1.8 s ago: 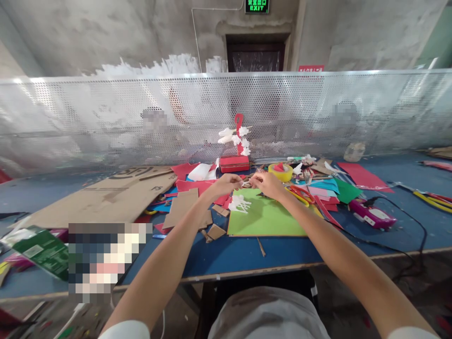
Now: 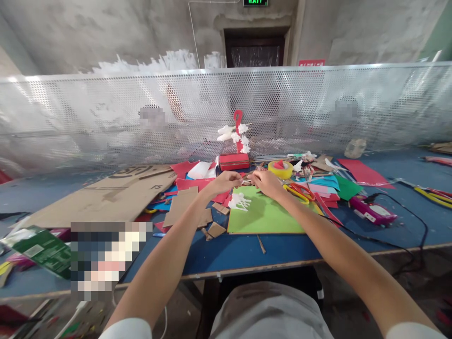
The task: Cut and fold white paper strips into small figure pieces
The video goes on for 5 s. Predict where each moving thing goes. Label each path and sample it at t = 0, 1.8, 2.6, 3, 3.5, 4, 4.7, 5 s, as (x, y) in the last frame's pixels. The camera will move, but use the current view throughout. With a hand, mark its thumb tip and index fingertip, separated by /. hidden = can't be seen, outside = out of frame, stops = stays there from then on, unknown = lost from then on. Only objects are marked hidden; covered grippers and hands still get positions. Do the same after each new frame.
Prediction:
white paper strip: hidden (200, 202) (240, 175) (243, 173) (244, 174) (245, 175) (247, 174) (242, 175)
left hand: (245, 182)/(242, 185) (207, 194)/(209, 187) (243, 169)/(238, 169) (248, 175)/(245, 170) (249, 176)/(245, 172) (248, 178)/(246, 173) (246, 180)/(247, 176) (245, 176)/(242, 171)
right hand: (248, 176)/(254, 185) (246, 191)/(252, 194) (244, 181)/(244, 182) (248, 177)/(247, 178) (247, 177)/(248, 179) (249, 179)/(249, 180) (249, 181)/(250, 181) (253, 176)/(254, 177)

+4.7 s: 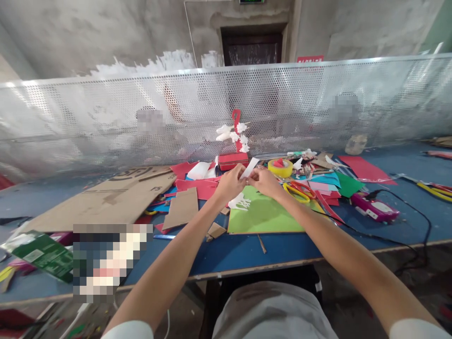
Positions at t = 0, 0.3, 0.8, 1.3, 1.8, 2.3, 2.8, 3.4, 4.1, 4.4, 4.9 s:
right hand: (248, 180)/(250, 181) (253, 175)/(254, 176) (266, 172)/(261, 171) (249, 174)/(250, 174) (250, 173)/(253, 171) (250, 175)/(252, 171) (250, 175)/(251, 172) (248, 176)/(249, 175) stops

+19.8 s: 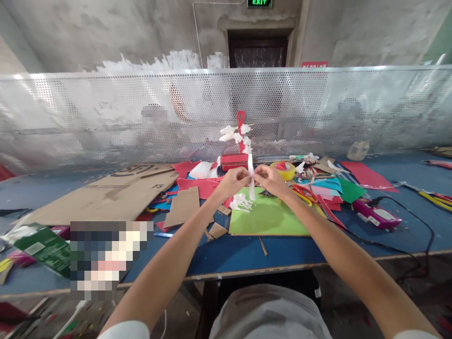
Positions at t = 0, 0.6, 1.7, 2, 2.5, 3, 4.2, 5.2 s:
white paper strip: (251, 176) (252, 175) (252, 172) (253, 172) (251, 175) (251, 177) (238, 170) (244, 173)
white paper strip: hidden hidden hidden hidden hidden hidden (271, 172) (281, 199)
left hand: (251, 179)/(250, 180) (252, 177)/(251, 178) (251, 173)/(251, 178) (253, 176)/(250, 177) (248, 177)/(248, 177) (243, 178)/(246, 177) (239, 169)/(233, 174) (252, 179)/(250, 179)
right hand: (253, 176)/(255, 177) (253, 175)/(253, 174) (253, 174)/(255, 174) (252, 176)/(254, 176) (252, 177)/(254, 176) (254, 178)/(256, 177) (273, 167)/(271, 167) (251, 182)/(250, 178)

